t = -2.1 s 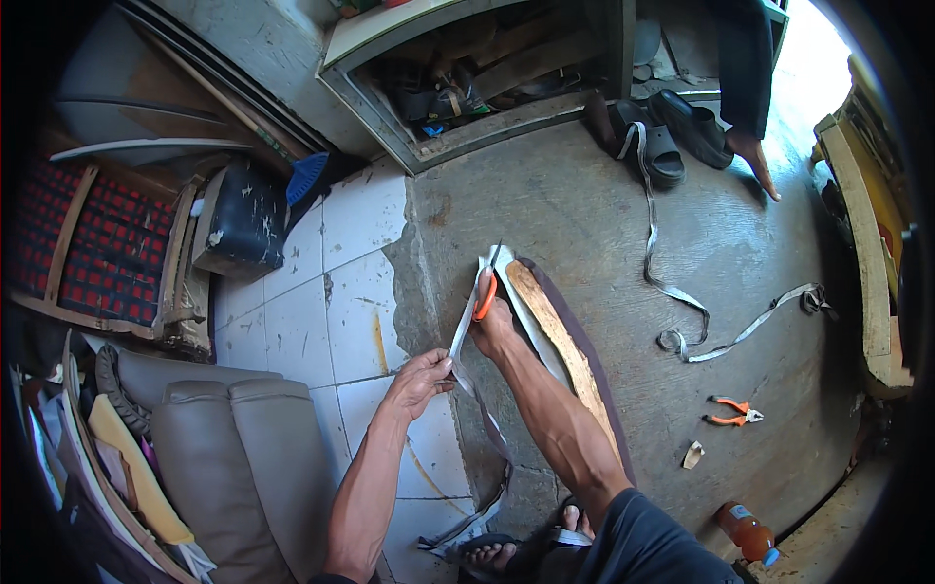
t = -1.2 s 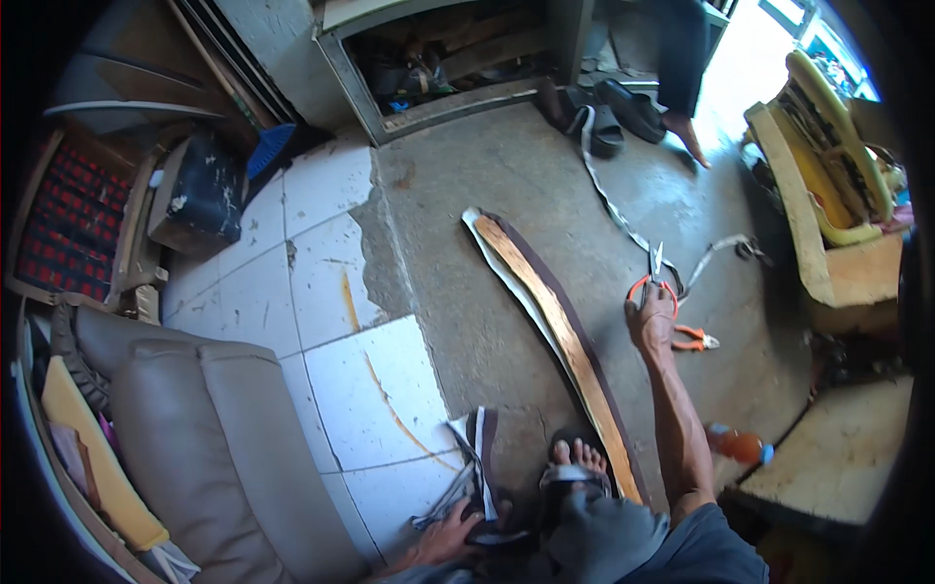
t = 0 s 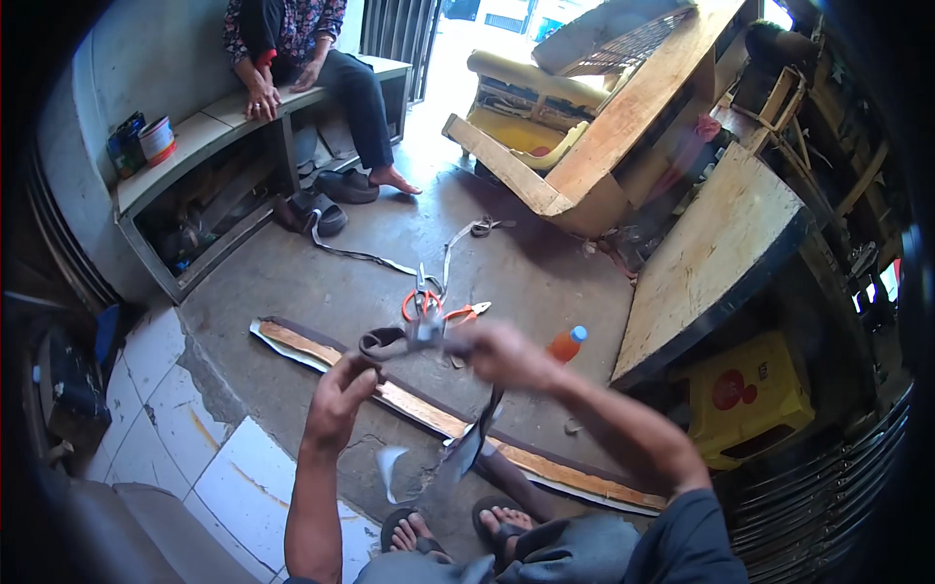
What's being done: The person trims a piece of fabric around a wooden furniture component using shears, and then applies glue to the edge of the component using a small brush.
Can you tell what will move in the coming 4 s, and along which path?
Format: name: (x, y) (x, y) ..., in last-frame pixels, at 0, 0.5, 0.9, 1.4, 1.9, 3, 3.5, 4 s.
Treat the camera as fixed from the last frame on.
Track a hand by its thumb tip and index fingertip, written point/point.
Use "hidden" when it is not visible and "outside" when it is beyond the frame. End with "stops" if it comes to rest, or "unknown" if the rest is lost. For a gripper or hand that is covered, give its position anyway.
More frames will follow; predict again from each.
brown and white fabric offcut strip: (460, 380) (548, 181) (503, 246) stops
orange bottle with blue cap: (564, 346) (564, 346) (564, 346) (549, 374) (515, 370) (535, 346) (550, 350) (550, 350)
small glue can: hidden (616, 413) (616, 413) (616, 413) (613, 415) (597, 496) (569, 513) (561, 489)
left hand: (370, 369)/(376, 361) (388, 452)/(386, 447) (436, 474)/(440, 452) (472, 450)/(460, 413) (520, 399)/(501, 373) (531, 360)/(517, 327) (551, 533)/(574, 504) (562, 512)/(565, 478)
right hand: (462, 353)/(446, 347) (551, 225)/(539, 206) (590, 348)/(620, 334) (526, 385)/(553, 360) (603, 416)/(623, 404) (588, 502)/(606, 490) (566, 520)/(585, 498) (607, 538)/(611, 542)

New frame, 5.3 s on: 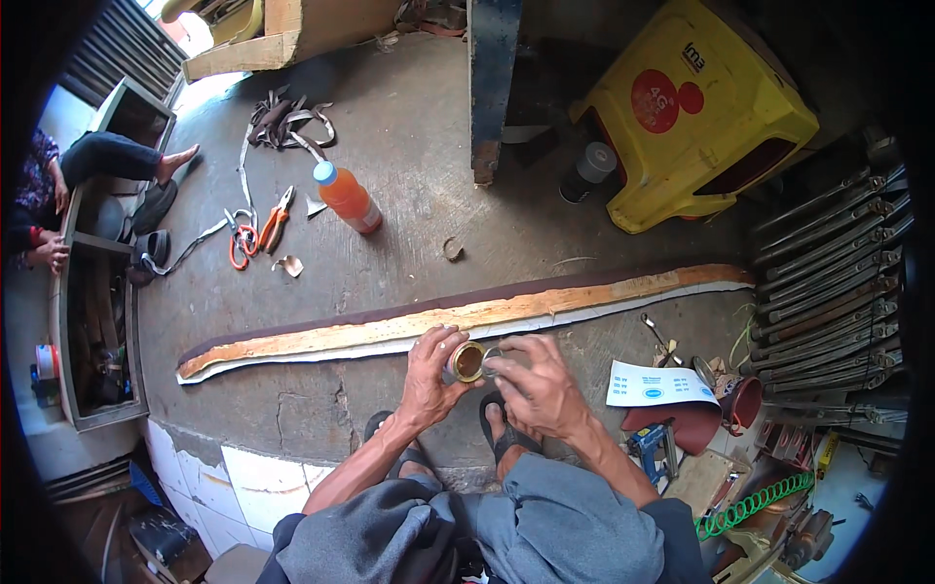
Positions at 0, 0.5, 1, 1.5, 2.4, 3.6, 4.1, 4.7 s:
small glue can: (465, 362) (471, 373) (451, 358) (447, 361) (457, 362) (432, 357) stops
left hand: (479, 384)/(464, 334) (482, 390)/(472, 344) (469, 376)/(446, 330) (462, 374)/(443, 332) (468, 388)/(451, 341) (449, 380)/(428, 338) stops
right hand: (503, 382)/(494, 361) (485, 402)/(489, 348) (519, 359)/(526, 335) (481, 388)/(456, 351) (551, 355)/(563, 319) (476, 409)/(447, 399) (547, 348)/(559, 317) (490, 371)/(483, 335)

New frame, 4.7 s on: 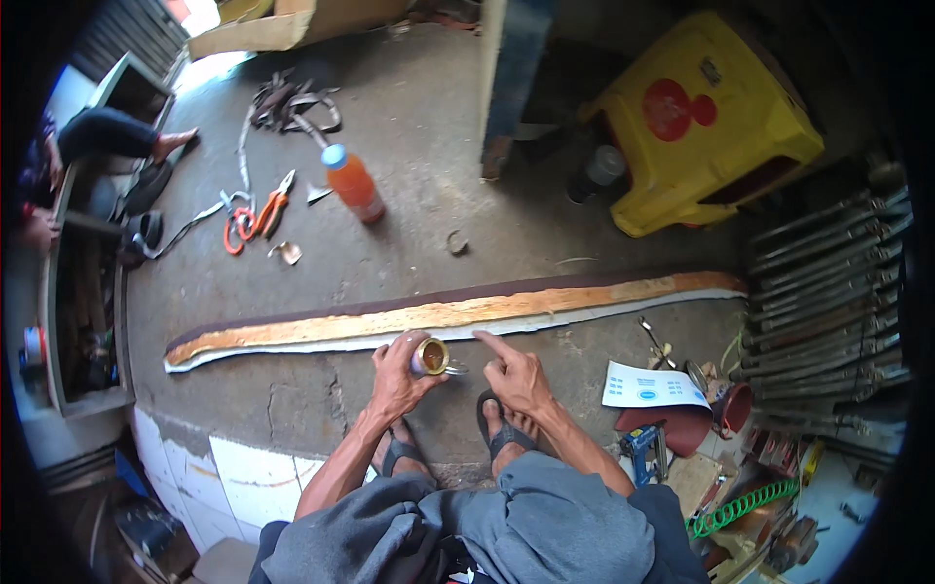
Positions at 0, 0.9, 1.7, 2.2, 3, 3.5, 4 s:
small glue can: (428, 358) (398, 365) (391, 365) (431, 351) (489, 340) stops
left hand: (445, 380)/(427, 337) (413, 384)/(392, 347) (409, 386)/(388, 349) (445, 374)/(428, 327) (499, 367)/(489, 318) stops
right hand: (488, 368)/(480, 332) (536, 345)/(546, 319) (449, 383)/(462, 343) (472, 371)/(457, 338) (626, 325)/(630, 303) (591, 336)/(606, 312) (549, 352)/(559, 319)

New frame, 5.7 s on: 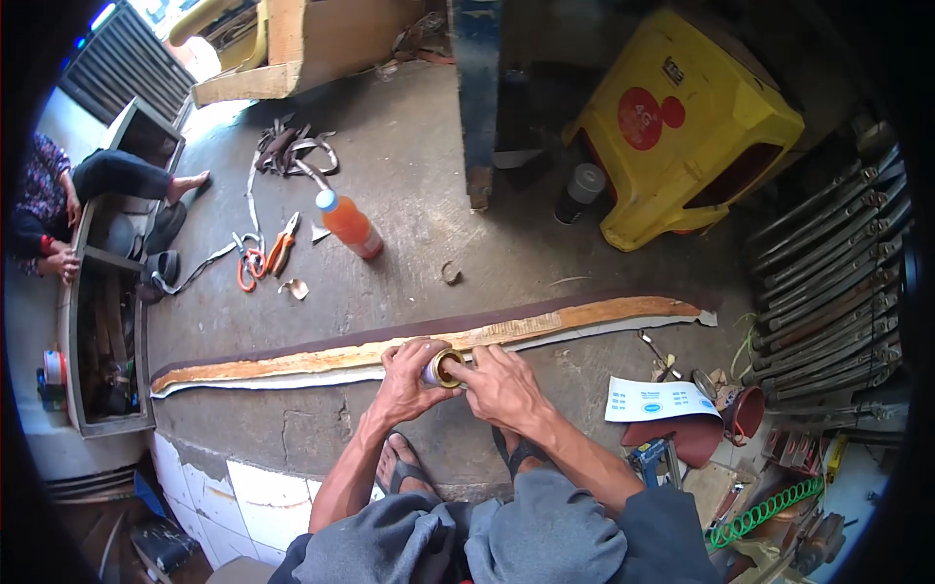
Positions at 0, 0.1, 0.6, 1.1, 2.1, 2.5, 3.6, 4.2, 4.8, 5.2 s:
small glue can: (443, 368) (461, 370) (459, 359) (449, 342) (456, 354) (493, 355) (479, 354) (479, 353) (481, 352) (496, 357)
left hand: (457, 397)/(446, 347) (469, 399)/(466, 351) (469, 379)/(455, 340) (463, 350)/(457, 336) (470, 380)/(460, 346) (499, 389)/(497, 334) (491, 381)/(479, 336) (488, 378)/(477, 332) (492, 378)/(481, 336) (502, 384)/(501, 335)
right hand: (477, 386)/(455, 361) (489, 393)/(465, 375) (593, 361)/(595, 333) (519, 370)/(533, 336) (579, 365)/(603, 333) (632, 390)/(649, 361) (635, 347)/(636, 324) (577, 359)/(594, 332) (525, 381)/(531, 344) (523, 380)/(504, 352)

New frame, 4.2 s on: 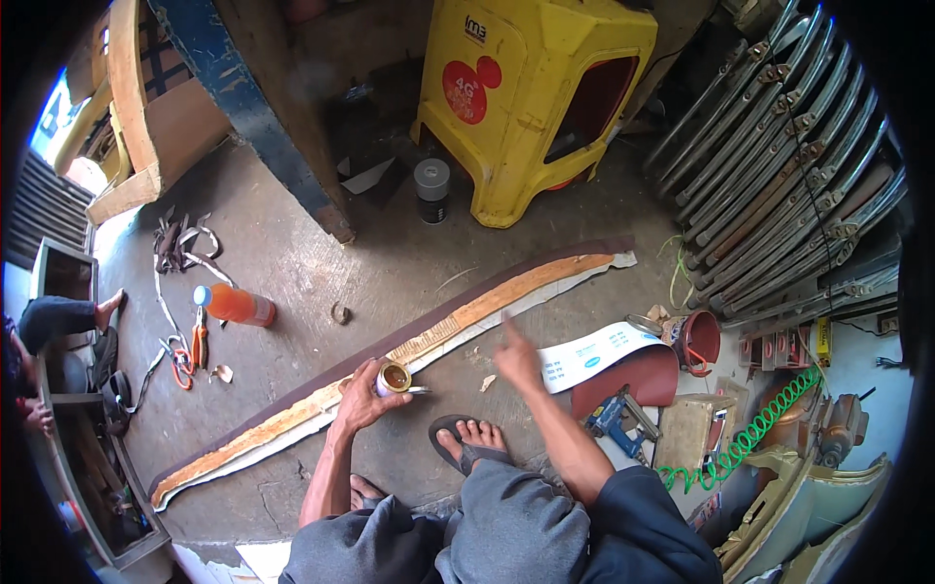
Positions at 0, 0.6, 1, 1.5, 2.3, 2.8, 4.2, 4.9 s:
small glue can: (393, 380) (392, 379) (398, 383) (397, 382) (395, 383) (406, 385) (454, 255) (439, 263)
left hand: (409, 401)/(386, 360) (410, 400)/(390, 362) (418, 405)/(399, 359) (416, 405)/(392, 364) (411, 407)/(391, 370) (425, 408)/(408, 365) (457, 272)/(437, 253) (442, 282)/(426, 258)
right hand: (497, 348)/(506, 316) (450, 389)/(443, 352) (431, 396)/(405, 376) (533, 331)/(526, 306) (536, 332)/(535, 308) (435, 406)/(407, 381) (581, 301)/(578, 281) (562, 309)/(570, 286)

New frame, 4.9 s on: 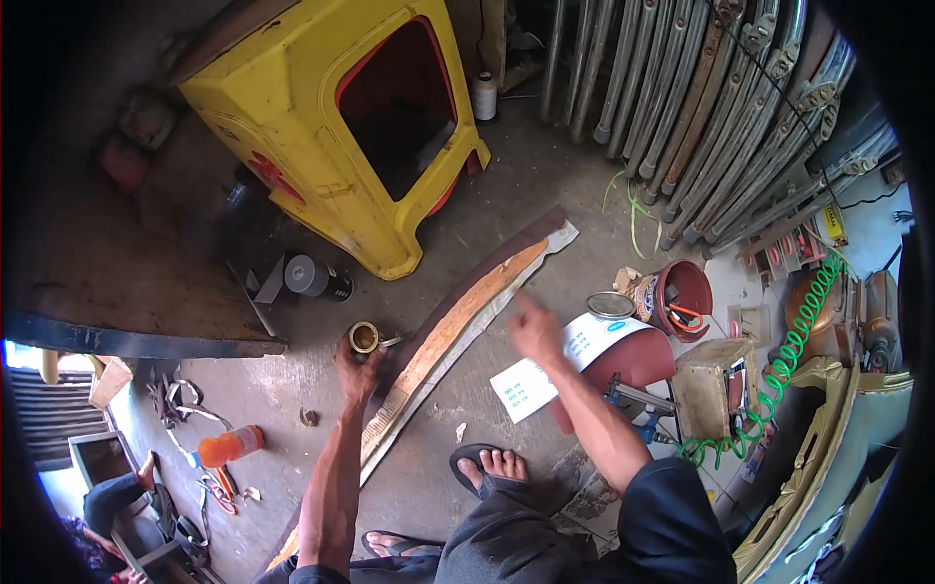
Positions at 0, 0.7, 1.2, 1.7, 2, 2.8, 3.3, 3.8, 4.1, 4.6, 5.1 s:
small glue can: (364, 339) (364, 345) (385, 356) (416, 362) (369, 343) stops
long fabric-backed wooden piece: (393, 401) (393, 401) (393, 401) (393, 401) (393, 401) (416, 357) (419, 359) stops
left hand: (381, 348)/(360, 329) (383, 356)/(359, 337) (402, 370)/(373, 344) (423, 381)/(404, 346) (393, 359)/(356, 335) (543, 251)/(531, 236) (538, 244)/(527, 233) (526, 233)/(522, 237) (530, 232)/(528, 234) (531, 232)/(529, 233) (523, 234)/(521, 236)
right hand: (515, 319)/(516, 288) (528, 316)/(523, 282) (484, 377)/(479, 341) (445, 384)/(425, 365) (487, 375)/(453, 342) (613, 283)/(614, 248) (583, 265)/(579, 234) (561, 270)/(546, 252) (555, 256)/(535, 244) (567, 275)/(555, 253) (538, 272)/(529, 253)

